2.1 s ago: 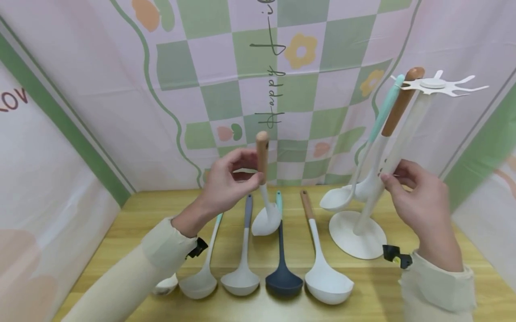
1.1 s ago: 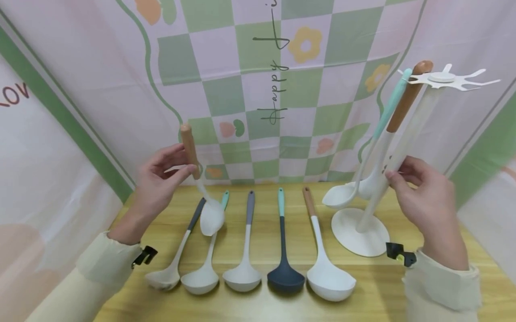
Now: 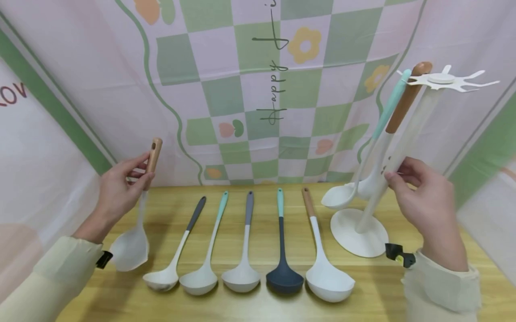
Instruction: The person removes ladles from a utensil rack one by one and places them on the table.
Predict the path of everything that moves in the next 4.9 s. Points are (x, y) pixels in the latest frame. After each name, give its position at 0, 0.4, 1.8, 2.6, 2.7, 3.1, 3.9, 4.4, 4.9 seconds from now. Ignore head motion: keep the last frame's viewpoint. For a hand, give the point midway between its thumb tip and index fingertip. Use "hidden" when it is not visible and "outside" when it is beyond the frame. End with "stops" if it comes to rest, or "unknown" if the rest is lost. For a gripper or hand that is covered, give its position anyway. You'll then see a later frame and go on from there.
white ladle with light wooden handle: (143, 204) (141, 218) (150, 236) stops
left hand: (162, 163) (166, 175) (181, 203) (182, 209) stops

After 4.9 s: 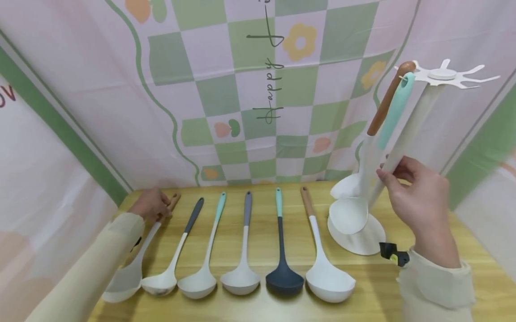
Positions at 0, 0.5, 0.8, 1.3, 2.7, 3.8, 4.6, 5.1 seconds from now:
left hand: (179, 211) (180, 211) (180, 211) (180, 212) (219, 198) (384, 140) (400, 122) (401, 119)

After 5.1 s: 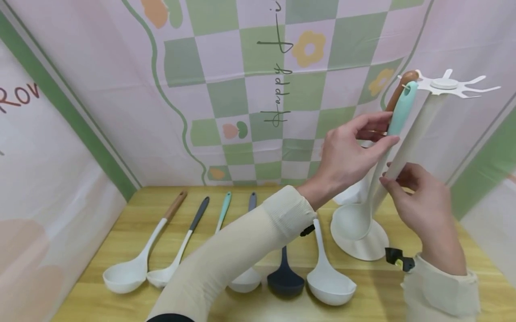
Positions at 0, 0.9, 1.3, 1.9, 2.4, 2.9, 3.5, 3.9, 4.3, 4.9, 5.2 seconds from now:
white ladle with mint green handle: (382, 161) (377, 154) (369, 153) (331, 166) (302, 173) (276, 177) (225, 186) (193, 192) (152, 186) (117, 202) (113, 213)
left hand: (405, 126) (398, 120) (389, 119) (348, 133) (316, 143) (287, 148) (234, 159) (197, 167) (156, 161) (134, 164) (136, 175)

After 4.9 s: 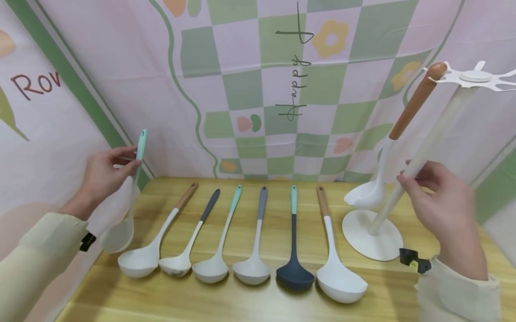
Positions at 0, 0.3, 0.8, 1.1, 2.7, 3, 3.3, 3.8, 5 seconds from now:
white ladle with mint green handle: (133, 190) (129, 200) (141, 208) (145, 212) hidden (144, 228) stops
white utensil rack with hooks: (419, 159) (419, 159) (420, 159) (419, 160) (417, 162) (418, 161) (418, 162) (417, 162) (406, 163)
left hand: (150, 154) (151, 165) (166, 174) (174, 178) unknown

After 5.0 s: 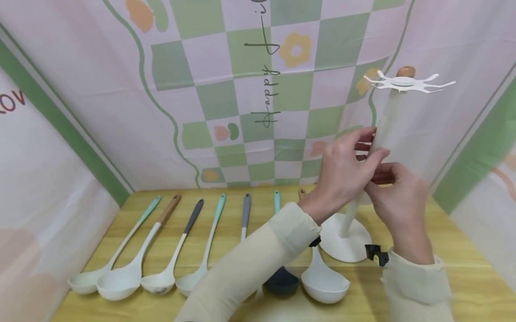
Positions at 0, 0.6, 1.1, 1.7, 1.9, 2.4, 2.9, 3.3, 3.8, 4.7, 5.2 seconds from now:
white ladle with brown wooden handle: (406, 72) (406, 72) (406, 72) (397, 145) (396, 145) (404, 142) (414, 144) (415, 170) (409, 207) (392, 239) (386, 243)
right hand: (378, 175) (383, 176) (424, 149) (416, 126) (413, 127) (421, 122) (431, 123) (429, 147) (410, 178) (386, 208) (380, 213)

